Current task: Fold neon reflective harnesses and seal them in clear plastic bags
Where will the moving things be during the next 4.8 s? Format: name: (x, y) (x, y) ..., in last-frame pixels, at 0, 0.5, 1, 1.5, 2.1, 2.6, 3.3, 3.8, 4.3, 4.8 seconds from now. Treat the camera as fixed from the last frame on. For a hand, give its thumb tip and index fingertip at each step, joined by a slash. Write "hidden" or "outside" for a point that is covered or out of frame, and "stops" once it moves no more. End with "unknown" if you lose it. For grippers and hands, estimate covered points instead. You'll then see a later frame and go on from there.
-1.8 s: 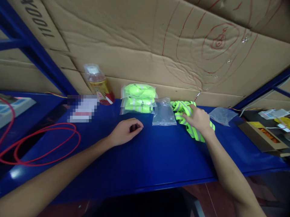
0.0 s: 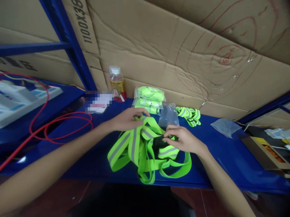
neon reflective harness with black buckle: (147, 148) (161, 128) (157, 117) (157, 116) (175, 99) (174, 107) hidden (231, 84) (201, 110) (188, 114)
left hand: (144, 123)/(149, 118) (166, 109)/(166, 106) (161, 107)/(155, 100) (145, 106)/(151, 102) (142, 77)/(142, 75) (172, 65)/(177, 76) (169, 99)/(169, 67) (176, 78)/(173, 47) (167, 108)/(180, 98) (177, 112)/(173, 97)
right hand: (164, 140)/(164, 142) (177, 104)/(177, 106) (177, 110)/(173, 109) (180, 111)/(171, 104) (210, 89)/(207, 71) (200, 139)/(176, 95) (209, 89)/(217, 80) (226, 77)/(226, 72) (194, 103)/(198, 86) (184, 102)/(188, 90)

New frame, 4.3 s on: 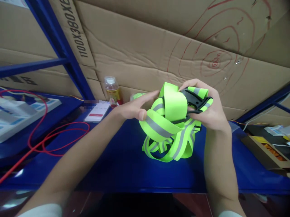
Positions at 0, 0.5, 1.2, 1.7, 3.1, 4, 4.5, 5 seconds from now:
neon reflective harness with black buckle: (173, 121) (168, 122) (160, 127) (164, 118) (156, 104) (158, 105) (159, 106) (161, 119)
left hand: (151, 117)/(170, 104) (164, 119)/(164, 103) (148, 112)/(153, 108) (153, 98)/(155, 105) (132, 87)/(107, 80) unknown
right hand: (178, 110)/(183, 93) (174, 108)/(176, 97) (169, 118)/(173, 111) (173, 101)/(185, 93) (200, 103)/(213, 106) unknown

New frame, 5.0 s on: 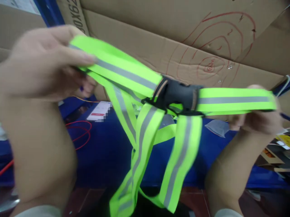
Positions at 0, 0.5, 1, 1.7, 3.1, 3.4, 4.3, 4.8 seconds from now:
neon reflective harness with black buckle: (161, 118) (144, 153) (145, 149) (144, 145) (143, 148) (140, 151) (143, 153) (139, 151)
left hand: (97, 90)/(98, 89) (124, 121)/(123, 113) (128, 119)/(126, 118) (122, 107)/(123, 108) (115, 116)/(119, 115) (108, 116)/(112, 114) (123, 114)/(114, 116) (113, 112)/(109, 114)
right hand: (254, 105)/(241, 96) (179, 134)/(178, 126) (173, 124)/(179, 121) (176, 121)/(179, 121) (177, 122)/(177, 123) (174, 129)/(178, 129) (177, 134)/(176, 131) (192, 130)/(181, 133)

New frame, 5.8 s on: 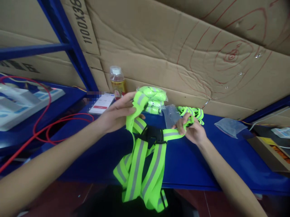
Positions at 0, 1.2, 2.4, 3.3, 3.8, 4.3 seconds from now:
neon reflective harness with black buckle: (146, 154) (139, 160) (138, 162) (137, 160) (137, 160) (147, 158)
left hand: (137, 111)/(141, 98) (155, 138)/(155, 128) (146, 133)/(139, 133) (147, 129)/(141, 127) (147, 124)/(147, 119) (146, 124)/(152, 122)
right hand: (185, 124)/(185, 123) (155, 133)/(152, 127) (151, 137)/(151, 134) (152, 135)/(157, 135) (155, 128)/(156, 123) (155, 129)/(155, 121)

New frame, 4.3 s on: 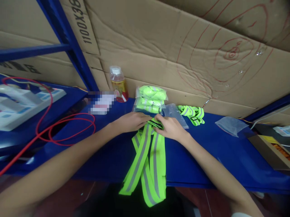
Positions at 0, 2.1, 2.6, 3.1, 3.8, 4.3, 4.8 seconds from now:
neon reflective harness with black buckle: (147, 157) (170, 115) (165, 121) (157, 113) (163, 131) (154, 156) (148, 158)
left hand: (146, 123)/(152, 121) (143, 155)/(144, 137) (128, 144)/(128, 129) (110, 135)/(108, 131) (134, 127)/(131, 130) (156, 126)/(155, 123) (148, 124)/(148, 122)
right hand: (156, 127)/(155, 120) (193, 94)/(189, 92) (196, 98)/(192, 98) (195, 95)/(195, 98) (183, 109)/(176, 106) (164, 123)/(162, 124) (154, 124)/(151, 120)

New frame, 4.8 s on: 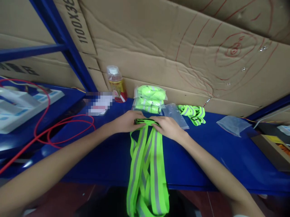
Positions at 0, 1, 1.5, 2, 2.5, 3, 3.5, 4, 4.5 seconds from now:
neon reflective harness with black buckle: (147, 160) (157, 156) (158, 156) (155, 151) (156, 147) (157, 145) (158, 148) (152, 143) (151, 138)
left hand: (146, 124)/(147, 122) (145, 130)/(150, 119) (144, 125)/(149, 121) (143, 126)/(146, 120) (142, 131)/(148, 120) (142, 129)/(148, 123) (143, 133)/(149, 130) (145, 131)/(145, 122) (141, 137)/(144, 133)
right hand: (153, 124)/(150, 121) (160, 127)/(157, 122) (157, 130)/(155, 126) (157, 130)/(155, 118) (160, 126)/(159, 123) (158, 132)/(157, 128) (156, 134)/(154, 122) (155, 134)/(157, 122) (161, 132)/(157, 132)

